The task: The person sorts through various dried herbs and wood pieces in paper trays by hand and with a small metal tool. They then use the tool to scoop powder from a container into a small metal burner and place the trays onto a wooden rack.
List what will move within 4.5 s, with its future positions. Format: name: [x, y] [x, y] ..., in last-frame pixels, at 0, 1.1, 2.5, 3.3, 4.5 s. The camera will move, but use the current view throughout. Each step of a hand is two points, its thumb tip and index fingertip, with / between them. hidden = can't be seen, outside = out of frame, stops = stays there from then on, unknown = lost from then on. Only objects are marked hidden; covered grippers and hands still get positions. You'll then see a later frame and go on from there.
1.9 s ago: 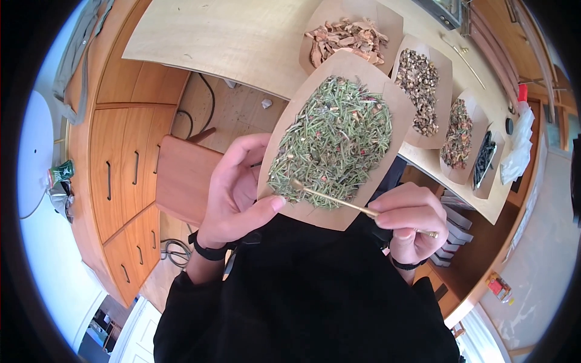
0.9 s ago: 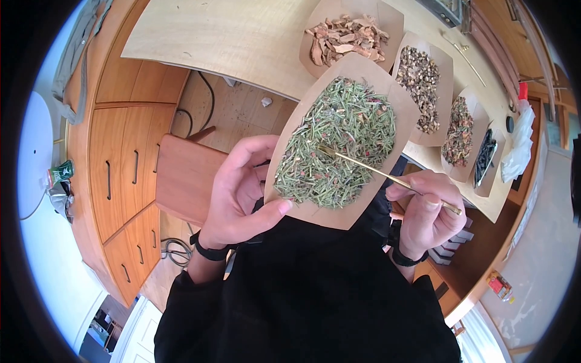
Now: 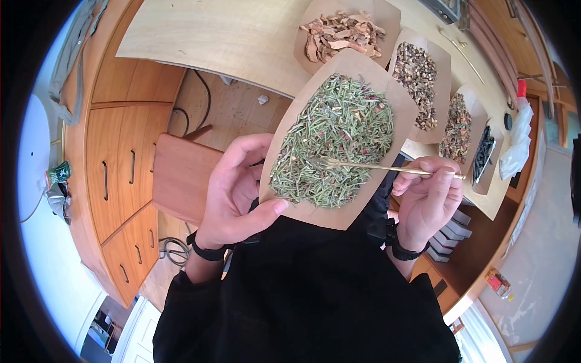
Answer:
paper tray of green needle herbs: [335, 141] [320, 125] [314, 124] [317, 128] [251, 80]
long thin brass spoon: [392, 169] [411, 158] [405, 161] [410, 160] [425, 160]
left hand: [282, 206]/[277, 138] [279, 204]/[272, 134] [275, 209]/[270, 138] [276, 209]/[272, 140] [206, 148]/[197, 99]
right hand: [449, 173]/[424, 163] [427, 199]/[426, 169] [415, 200]/[419, 174] [454, 173]/[430, 163] [471, 218]/[446, 181]

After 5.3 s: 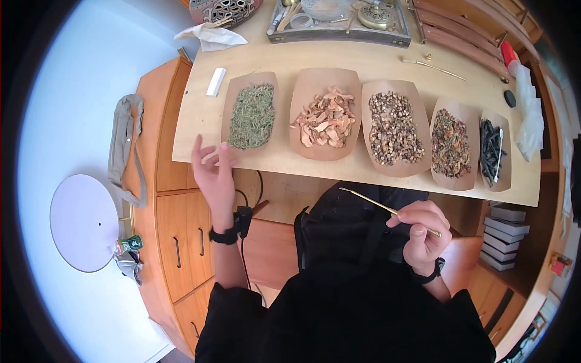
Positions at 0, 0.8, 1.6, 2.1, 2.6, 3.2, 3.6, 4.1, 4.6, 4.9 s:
long thin brass spoon: [389, 210] [424, 199] [468, 185] [477, 180] [493, 176] [501, 180] [499, 181] [513, 187] [513, 184] [507, 183]
paper tray of tan wood slices: [325, 115] [320, 116] [312, 117] stops
paper tray of diced brown root pieces: [396, 128] [396, 128] [394, 126] [380, 124] stops
paper tray of colourful mixed herbs and petals: [453, 143] [453, 143] [453, 143] [453, 143] [453, 143] [444, 135] stops
left hand: [227, 147]/[208, 137] [293, 163]/[306, 154] [384, 175]/[397, 168] [365, 171]/[377, 167] [433, 185]/[442, 178] [435, 181]/[446, 177] [434, 180]/[447, 175] [467, 189]/[474, 185] [480, 190]/[481, 186] [472, 193]/[481, 183]
right hand: [413, 226]/[399, 215] [454, 213]/[436, 203] [496, 205]/[480, 193] [502, 199]/[487, 187] [506, 191]/[497, 181] [513, 197]/[504, 187] [515, 200]/[505, 188] [527, 212]/[519, 197] [530, 213]/[521, 199] [526, 209]/[515, 195]

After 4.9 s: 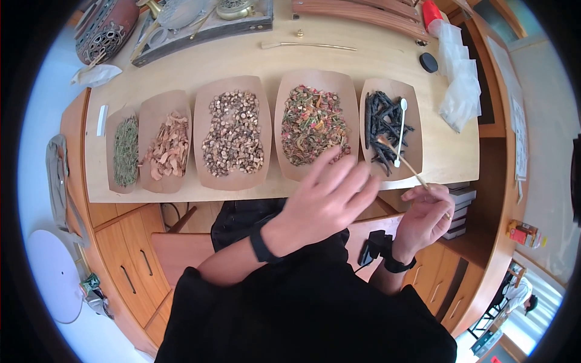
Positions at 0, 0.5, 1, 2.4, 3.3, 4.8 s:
long thin brass spoon: [415, 174] [318, 177] [245, 178] [262, 195] [240, 158] [172, 192]
paper tray of diced brown root pieces: [232, 132] [232, 132] [229, 133] [220, 134] hidden [196, 142]
left hand: [358, 194]/[367, 183] [210, 209]/[205, 220] [210, 183]/[226, 200] [221, 188]/[231, 192] unknown
right hand: [447, 205]/[430, 187] [338, 193]/[330, 180] [255, 176]/[251, 171] [275, 212]/[248, 198] [251, 170]/[231, 156] [184, 204]/[164, 193]

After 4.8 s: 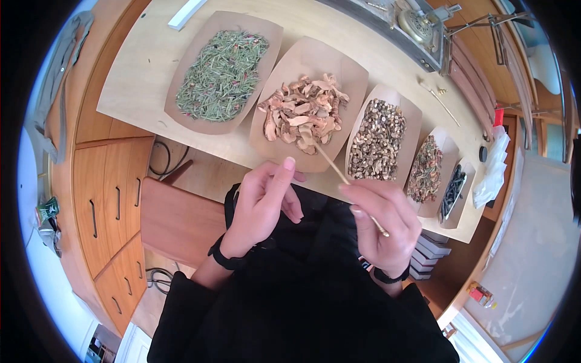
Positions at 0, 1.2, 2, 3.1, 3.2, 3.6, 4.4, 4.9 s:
paper tray of green needle herbs: [222, 74] [222, 74] [222, 74] [222, 83] [222, 85] [221, 85] stops
long thin brass spoon: [349, 184] [341, 174] [357, 182] [234, 120] [243, 105] [256, 84] [214, 135] [246, 118]
left hand: [289, 163]/[300, 182] [293, 159]/[299, 177] [292, 159]/[298, 175] [202, 135]/[220, 153] [203, 138]/[220, 156] stops
right hand: [350, 203]/[349, 185] [344, 193]/[338, 177] [362, 193]/[357, 181] [239, 129]/[231, 115] [245, 114]/[236, 97] [259, 101]/[250, 80] [226, 159]/[214, 134] [253, 138]/[240, 113]

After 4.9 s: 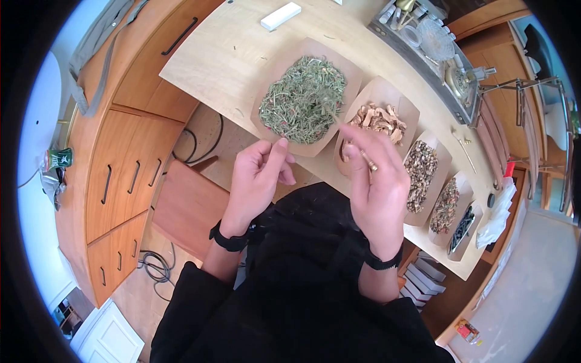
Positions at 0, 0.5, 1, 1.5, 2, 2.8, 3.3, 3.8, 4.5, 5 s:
long thin brass spoon: [349, 133] [317, 157] [351, 136] [357, 132] [341, 135] [342, 162] [404, 216] [465, 249] [468, 241] [459, 251]
left hand: [283, 140]/[290, 160] [282, 141]/[288, 160] [281, 141]/[288, 161] [281, 141]/[287, 161] [281, 141]/[287, 160] [279, 141]/[285, 161] [277, 158]/[289, 174] [417, 244]/[427, 244] stops
right hand: [349, 150]/[346, 128] [325, 168]/[321, 147] [355, 155]/[353, 135] [358, 145]/[355, 127] [345, 152]/[343, 130] [342, 178]/[343, 154] [403, 232]/[410, 216] [463, 256]/[465, 250] [466, 241]/[471, 234] [453, 256]/[461, 249]

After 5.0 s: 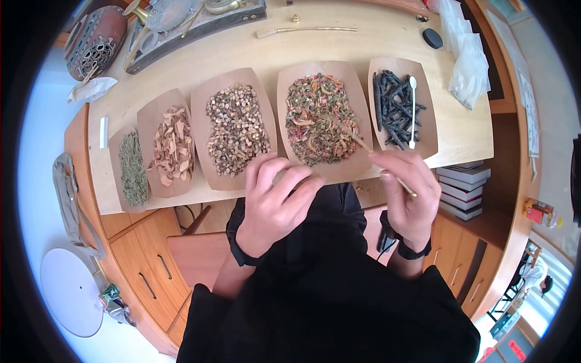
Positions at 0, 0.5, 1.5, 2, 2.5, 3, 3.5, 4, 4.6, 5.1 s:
long thin brass spoon: [379, 158] [360, 187] [369, 157] [363, 135] [366, 179] [363, 170] [388, 170] [378, 183] [363, 168] [370, 169]
right hand: [378, 170]/[375, 154] [366, 198]/[361, 186] [375, 169]/[368, 155] [362, 144]/[356, 128] [368, 194]/[363, 181] [368, 179]/[364, 165] [389, 183]/[386, 172] [374, 191]/[371, 180] [373, 172]/[360, 165] [383, 175]/[372, 165]

